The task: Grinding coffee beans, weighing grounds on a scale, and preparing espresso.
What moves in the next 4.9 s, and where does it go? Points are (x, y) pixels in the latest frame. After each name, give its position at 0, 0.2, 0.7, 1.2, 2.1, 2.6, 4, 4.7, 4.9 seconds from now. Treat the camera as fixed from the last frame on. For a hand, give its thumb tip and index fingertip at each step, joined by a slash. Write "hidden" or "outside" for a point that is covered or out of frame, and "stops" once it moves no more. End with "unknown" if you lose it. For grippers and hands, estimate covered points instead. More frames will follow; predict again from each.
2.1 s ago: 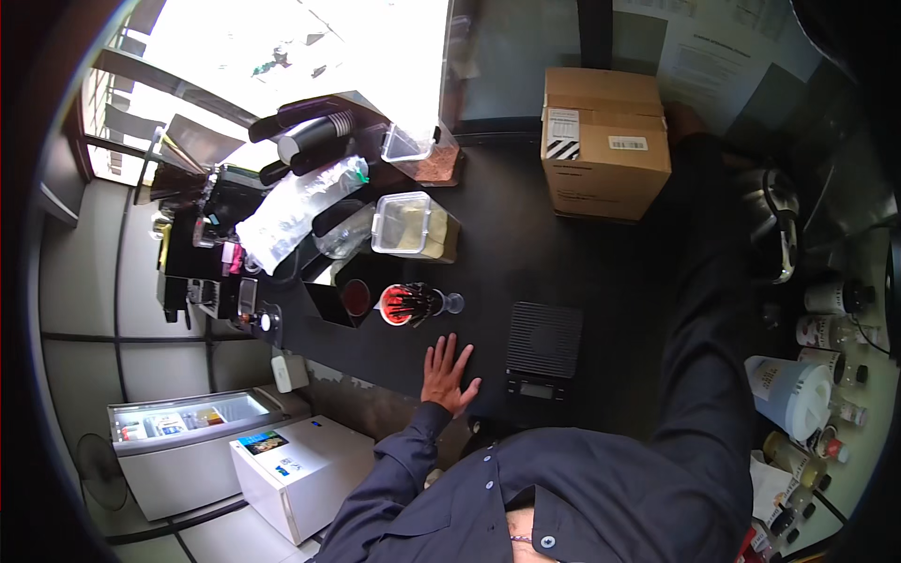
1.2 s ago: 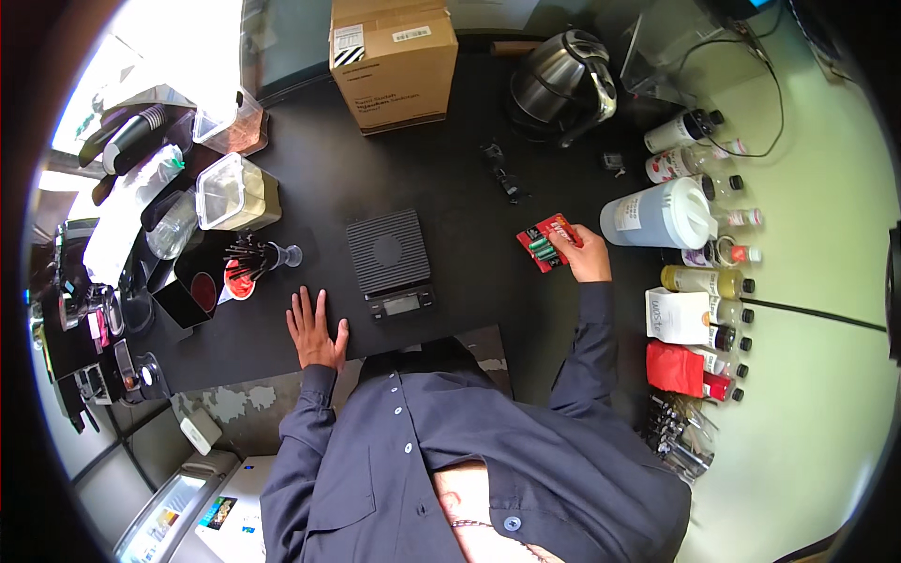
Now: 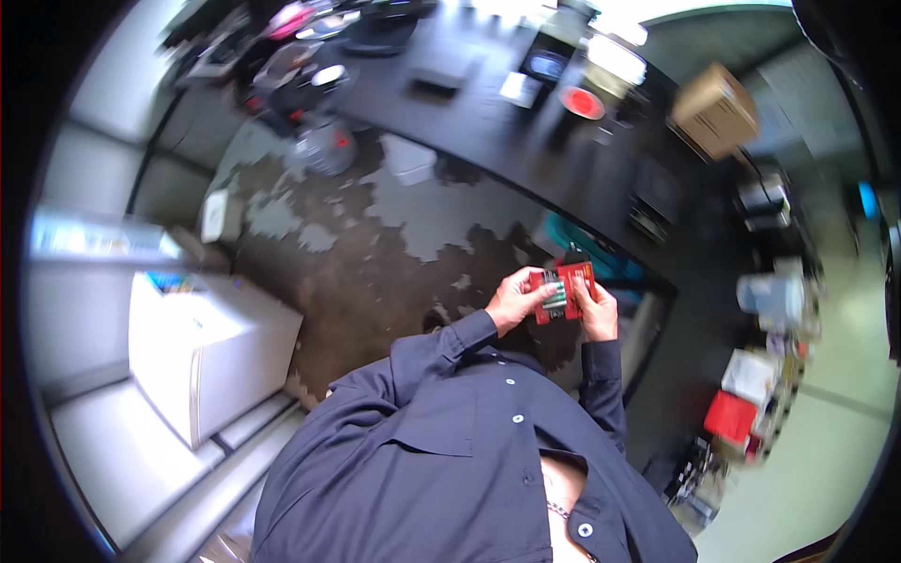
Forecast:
red Eveready battery pack: (562, 293) (483, 285) (460, 328) (488, 347) (476, 349) (483, 348) (470, 340) (587, 197) (626, 156)
black sunglasses: (572, 260) (525, 256) (538, 271) (488, 270) (637, 147) (647, 112) hidden hidden hidden
left hand: (550, 286)/(550, 277) (461, 286)/(464, 278) (447, 333)/(448, 330) (477, 350)/(478, 349) (464, 350)/(465, 351) (470, 346)/(471, 351) (461, 342)/(462, 344) (438, 344)/(458, 341) (442, 342)/(462, 339)
right hand: (575, 280)/(568, 277) (521, 263)/(523, 269) (534, 266)/(541, 264) (501, 253)/(488, 273) (634, 165)/(647, 156) (645, 128)/(656, 125) (469, 330)/(473, 330) (589, 211)/(589, 204) (633, 165)/(632, 156)

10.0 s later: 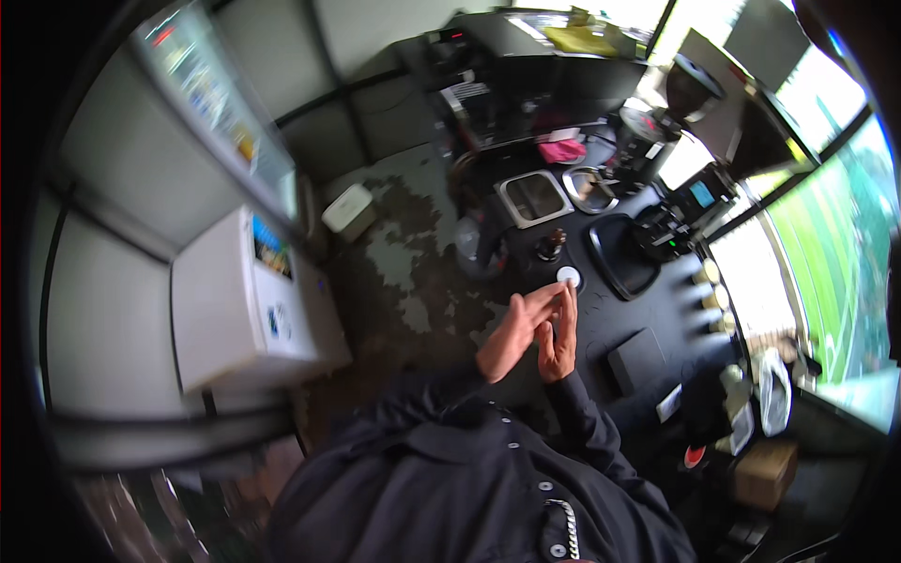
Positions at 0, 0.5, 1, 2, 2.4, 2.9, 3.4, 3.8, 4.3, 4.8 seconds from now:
small steel dosing cup: hidden (605, 163) (619, 181) (544, 192) (547, 195) (545, 194) (609, 401) (653, 364) stops
left hand: (514, 300)/(554, 287) (384, 280)/(397, 279) (364, 191)/(374, 189) (447, 173)/(455, 179) (441, 173)/(450, 182) (473, 211)/(481, 223) (497, 329)/(506, 337) (561, 356)/(565, 361) (598, 362)/(593, 353) (593, 354)/(588, 347)
right hand: (545, 324)/(563, 290) (591, 200)/(607, 199) (611, 178)/(636, 191) (535, 208)/(559, 218) (539, 208)/(558, 229) (529, 222)/(567, 223) (588, 396)/(618, 409) (630, 362)/(657, 377) (618, 415)/(622, 413) (625, 408)/(622, 409)

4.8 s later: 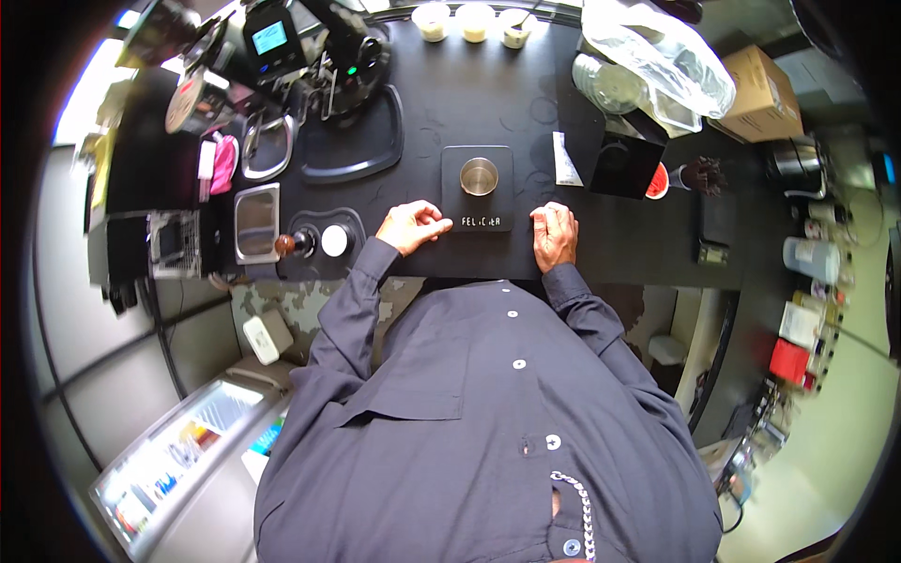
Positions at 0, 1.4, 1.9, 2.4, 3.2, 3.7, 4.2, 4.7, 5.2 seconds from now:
small steel dosing cup: (479, 177) (479, 177) (479, 177) (479, 177) (479, 177) (296, 205) (255, 126) (259, 112) (262, 123)
left hand: (446, 226)/(438, 223) (430, 223)/(422, 194) (432, 226)/(425, 197) unknown
right hand: (535, 215)/(537, 215) (537, 208)/(538, 187) (541, 210)/(540, 191) (547, 206)/(544, 188) (469, 204)/(494, 146) (353, 192)/(347, 173) (302, 182)/(304, 164) (229, 120)/(210, 85) (240, 108)/(236, 57)

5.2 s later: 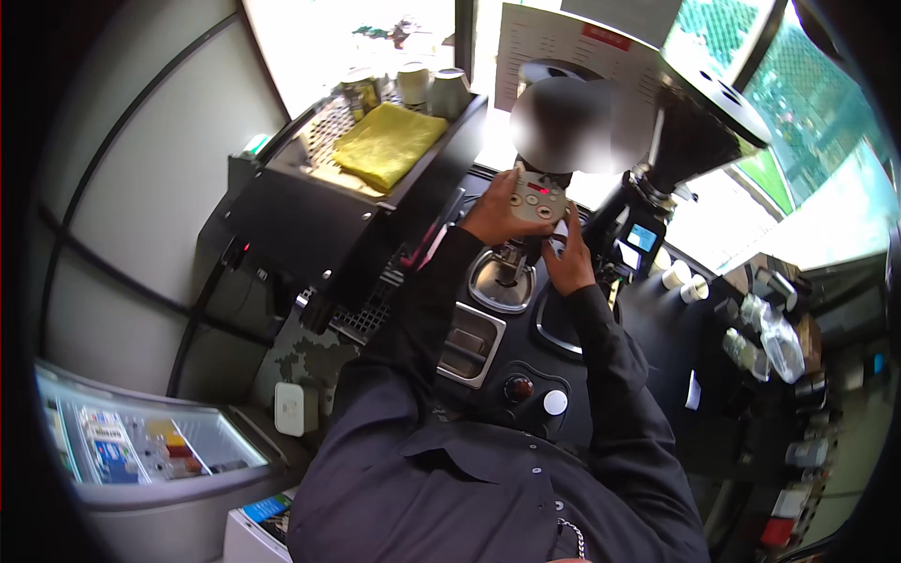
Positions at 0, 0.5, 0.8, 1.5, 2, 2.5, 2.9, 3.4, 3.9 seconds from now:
left hand: (544, 232)/(519, 168) (548, 231)/(516, 166) (547, 229)/(514, 165) (553, 224)/(507, 169) (553, 229)/(509, 175) stops

